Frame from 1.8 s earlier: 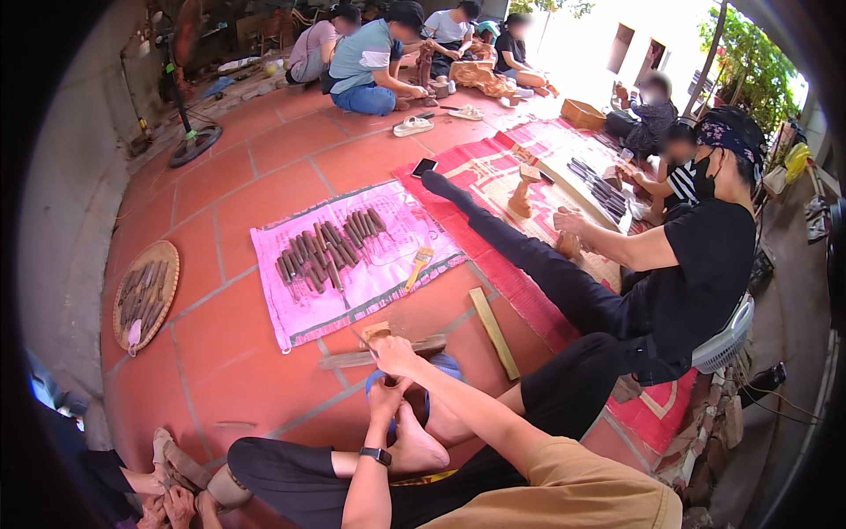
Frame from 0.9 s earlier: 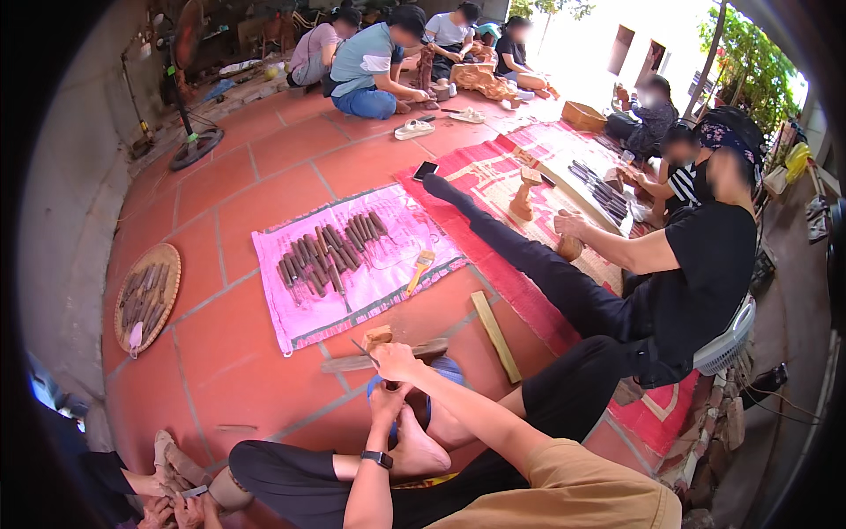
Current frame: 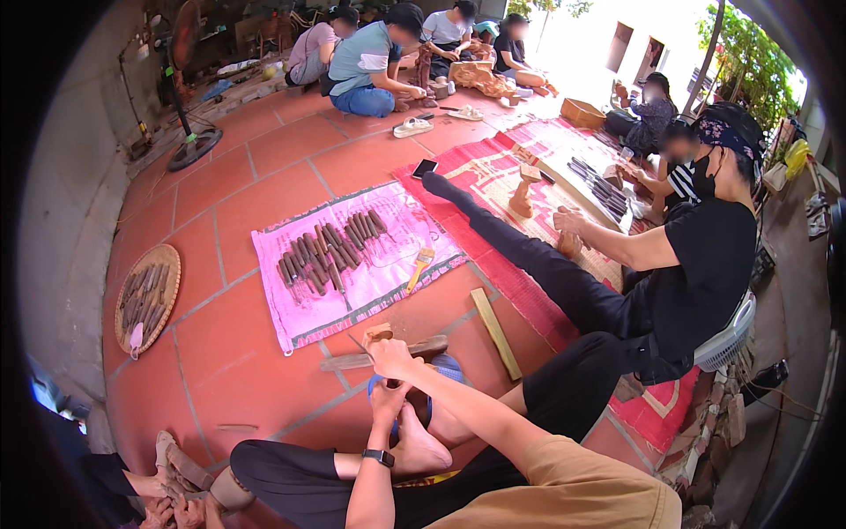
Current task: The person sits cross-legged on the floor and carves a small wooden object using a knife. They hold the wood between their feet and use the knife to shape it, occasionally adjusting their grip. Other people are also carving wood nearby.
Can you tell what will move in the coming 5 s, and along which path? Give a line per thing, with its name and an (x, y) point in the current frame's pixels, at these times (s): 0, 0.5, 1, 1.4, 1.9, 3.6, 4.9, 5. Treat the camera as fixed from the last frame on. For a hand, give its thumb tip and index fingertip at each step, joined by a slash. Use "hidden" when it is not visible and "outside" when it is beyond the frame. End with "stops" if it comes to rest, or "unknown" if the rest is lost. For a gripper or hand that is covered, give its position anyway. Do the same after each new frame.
thin metal carving knife: (364, 348) (373, 338) (365, 350) (368, 349) (368, 335) (378, 335) (376, 334) (372, 345)

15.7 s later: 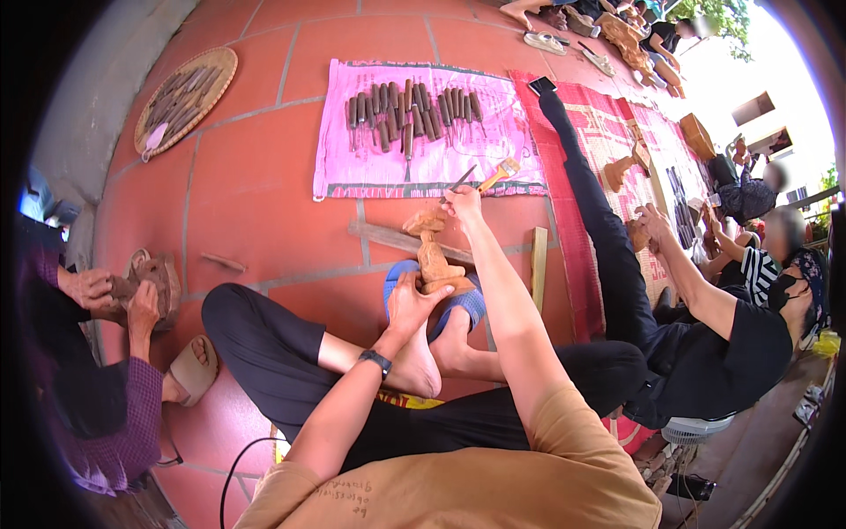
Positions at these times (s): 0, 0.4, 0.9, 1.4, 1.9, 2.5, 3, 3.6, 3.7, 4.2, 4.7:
small yellow-handled brush: (498, 175) (502, 171) (493, 179) (445, 234) (469, 220) (463, 250) (494, 244) (480, 245) (493, 241) (487, 245) (482, 236)
right hand: (445, 192)/(447, 193) (477, 191)/(485, 180) (499, 169)/(497, 162) (442, 241)/(440, 235) (458, 221)/(462, 216) (457, 244)/(457, 240) (490, 237)/(492, 235) (482, 235)/(485, 230) (494, 231)/(497, 228) (485, 236)/(486, 233) (473, 229)/(475, 228)

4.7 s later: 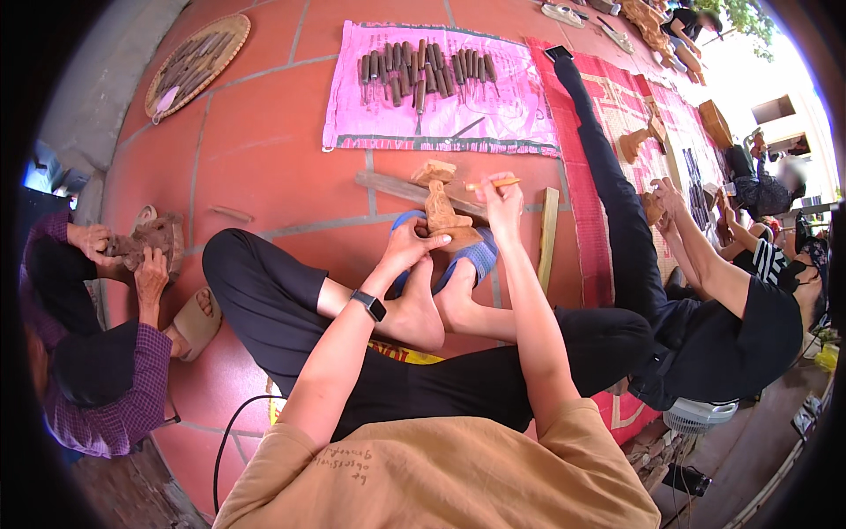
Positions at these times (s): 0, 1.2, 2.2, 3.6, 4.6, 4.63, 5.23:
small yellow-handled brush: (492, 184) (461, 182) (478, 177) (495, 182) (481, 185) (483, 188) (506, 174)
left hand: (448, 239)/(429, 231) (449, 239)/(429, 229) (444, 240)/(428, 229) (448, 236)/(431, 230) (449, 239)/(431, 230) (449, 239)/(430, 229) (371, 169)/(349, 59)
right hand: (484, 180)/(487, 180) (454, 180)/(453, 177) (477, 176)/(480, 176) (492, 181)/(493, 179) (483, 176)/(481, 179) (483, 177)/(482, 180) (511, 170)/(508, 169)

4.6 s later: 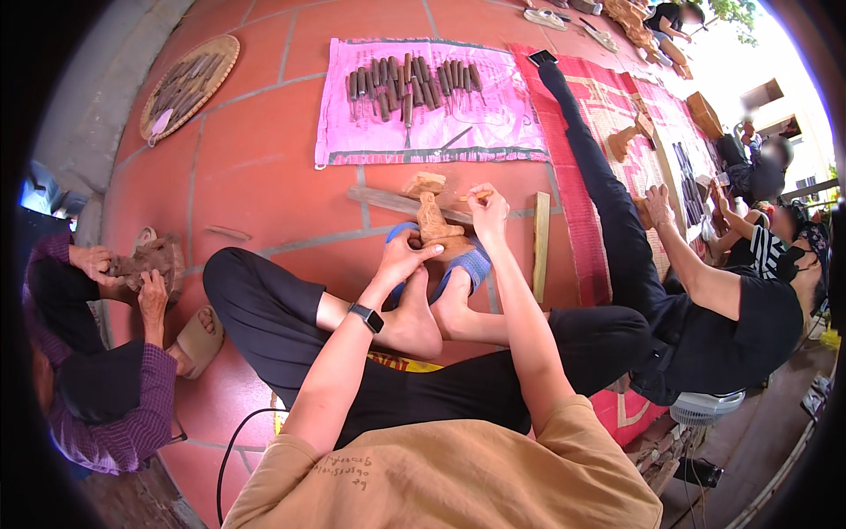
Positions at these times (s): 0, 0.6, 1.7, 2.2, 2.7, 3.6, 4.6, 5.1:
small yellow-handled brush: (472, 197) (493, 181) (508, 177) (488, 184) (465, 188) (452, 197) (474, 207) (493, 193)
left hand: (441, 248)/(423, 241) (349, 189)/(327, 87) (210, 485)/(159, 209) (209, 519)/(150, 229) (118, 493)/(55, 383) (391, 242)/(388, 227) (433, 257)/(422, 246) (433, 257)/(420, 246)
right hand: (471, 186)/(470, 189) (498, 177)/(495, 176) (485, 172)/(485, 176) (489, 172)/(489, 176) (464, 180)/(466, 179) (450, 207)/(457, 201) (475, 201)/(480, 197) (486, 193)/(492, 189)

